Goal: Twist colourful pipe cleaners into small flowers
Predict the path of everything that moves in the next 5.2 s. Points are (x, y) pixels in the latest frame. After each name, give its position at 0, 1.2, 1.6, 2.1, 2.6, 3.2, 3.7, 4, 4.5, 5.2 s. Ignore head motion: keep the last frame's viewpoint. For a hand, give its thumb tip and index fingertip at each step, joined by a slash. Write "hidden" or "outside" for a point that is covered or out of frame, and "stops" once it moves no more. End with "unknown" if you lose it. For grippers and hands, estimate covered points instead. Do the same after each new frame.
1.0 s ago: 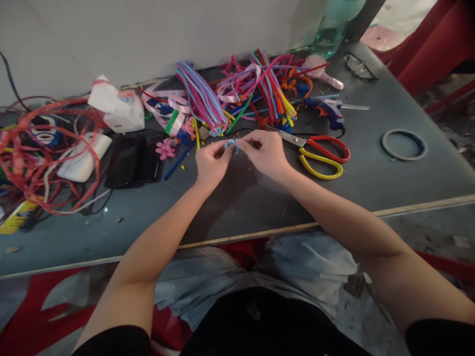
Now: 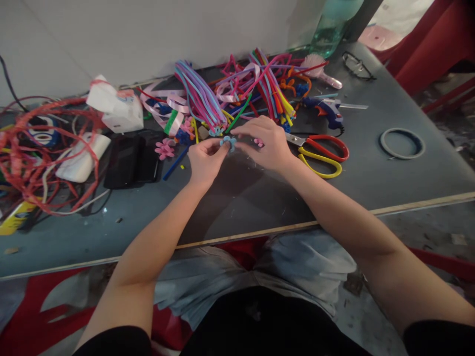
light blue pipe cleaner flower: (228, 142) (230, 142) (231, 142) (229, 142) (229, 143) (231, 145) (234, 151) (236, 147) (237, 154) (236, 155)
left hand: (235, 138)/(229, 143) (232, 139)/(230, 142) (234, 140)/(231, 141) (233, 138)/(230, 140) (232, 142)/(231, 142) (231, 145)/(234, 146) (233, 150)/(237, 153) (238, 144)/(235, 151) (244, 155)/(238, 160) (242, 155)/(236, 159)
right hand: (232, 144)/(230, 141) (233, 139)/(235, 146) (228, 139)/(236, 149) (233, 136)/(236, 142) (233, 138)/(237, 145) (236, 139)/(234, 143) (232, 146)/(239, 154) (235, 139)/(233, 137) (235, 153)/(235, 151) (236, 153)/(234, 153)

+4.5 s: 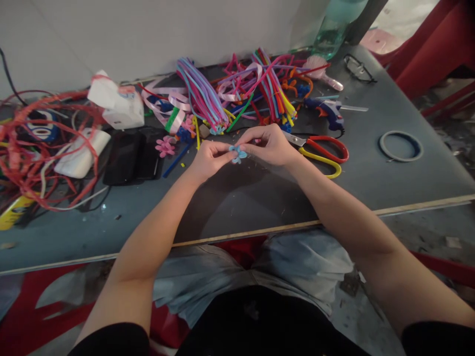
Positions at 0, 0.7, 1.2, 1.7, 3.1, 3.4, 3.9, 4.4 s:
light blue pipe cleaner flower: (237, 153) (237, 154) (230, 138) (237, 138) (238, 139) (237, 141) (237, 137) (235, 134)
left hand: (245, 154)/(238, 159) (243, 154)/(237, 158) (235, 137)/(234, 139) (231, 133)/(229, 137) (235, 144)/(233, 137) (234, 145)/(231, 142) (232, 136)/(229, 142) (241, 143)/(233, 143)
right hand: (236, 151)/(236, 150) (237, 151)/(235, 152) (234, 138)/(234, 133) (236, 139)/(236, 138) (231, 136)/(234, 144) (229, 138)/(234, 147) (233, 134)/(235, 141) (237, 130)/(235, 138)

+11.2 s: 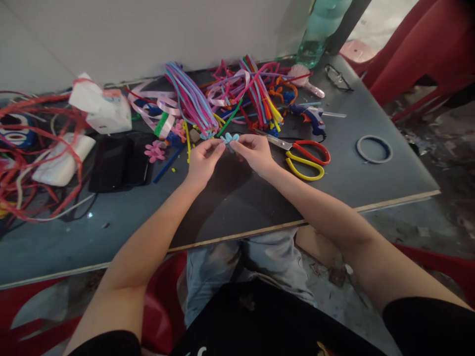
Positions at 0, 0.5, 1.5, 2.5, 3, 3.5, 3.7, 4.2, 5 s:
light blue pipe cleaner flower: (230, 140) (230, 141) (229, 143) (228, 141) (223, 146) (228, 143) (225, 145) (216, 138) (221, 140)
left hand: (228, 142)/(226, 144) (225, 142)/(226, 146) (228, 150)/(223, 149) (225, 146)/(226, 135) (225, 146)/(226, 152) (221, 143)/(219, 136) (228, 149)/(225, 141) (221, 140)/(225, 144) (227, 143)/(223, 155)
right hand: (226, 140)/(234, 151) (224, 139)/(229, 150) (221, 141)/(229, 153) (224, 134)/(229, 151) (229, 131)/(226, 144) (223, 137)/(229, 146) (223, 134)/(230, 146) (224, 138)/(226, 142) (227, 146)/(224, 142)

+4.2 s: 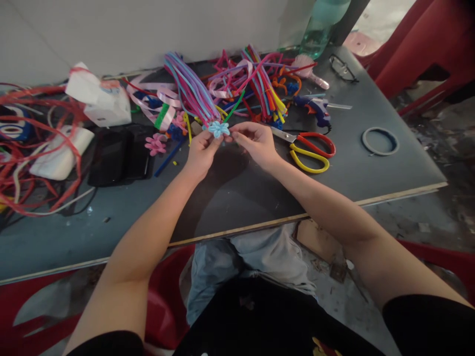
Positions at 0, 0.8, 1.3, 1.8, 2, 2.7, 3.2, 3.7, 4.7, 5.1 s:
light blue pipe cleaner flower: (218, 130) (223, 131) (221, 131) (223, 131) (224, 137) (231, 132) (230, 136) (230, 136) (229, 132) (231, 135)
left hand: (224, 130)/(227, 136) (229, 134)/(225, 147) (227, 131)/(228, 141) (224, 135)/(224, 140) (221, 133)/(222, 135) (224, 134)/(223, 136) (228, 136)/(226, 138) (229, 135)/(223, 137) (227, 132)/(224, 138) (230, 135)/(230, 143)
right hand: (227, 128)/(228, 133) (230, 137)/(226, 133) (229, 136)/(226, 126) (230, 132)/(229, 125) (228, 128)/(226, 132) (226, 132)/(229, 129) (226, 134)/(227, 131) (227, 139)/(225, 115) (226, 133)/(230, 138) (226, 136)/(230, 140)

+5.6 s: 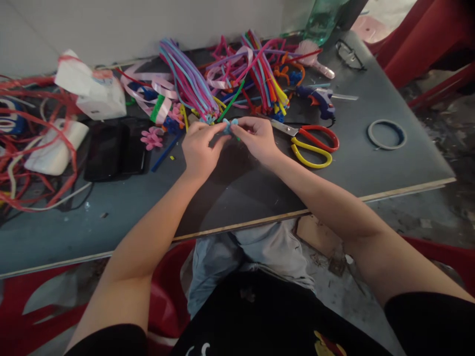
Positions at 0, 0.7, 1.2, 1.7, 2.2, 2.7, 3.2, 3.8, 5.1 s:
left hand: (229, 137)/(225, 126) (226, 126)/(224, 131) (226, 126)/(227, 132) (226, 126)/(223, 131) (228, 129)/(226, 135) (228, 127)/(225, 127) (226, 125)/(223, 131) (222, 123)/(224, 129) (222, 130)/(221, 117)
right hand: (226, 123)/(227, 130) (226, 125)/(228, 125) (225, 126)/(226, 124) (225, 128)/(225, 122) (225, 130)/(226, 127) (226, 123)/(226, 120) (224, 128)/(225, 126) stops

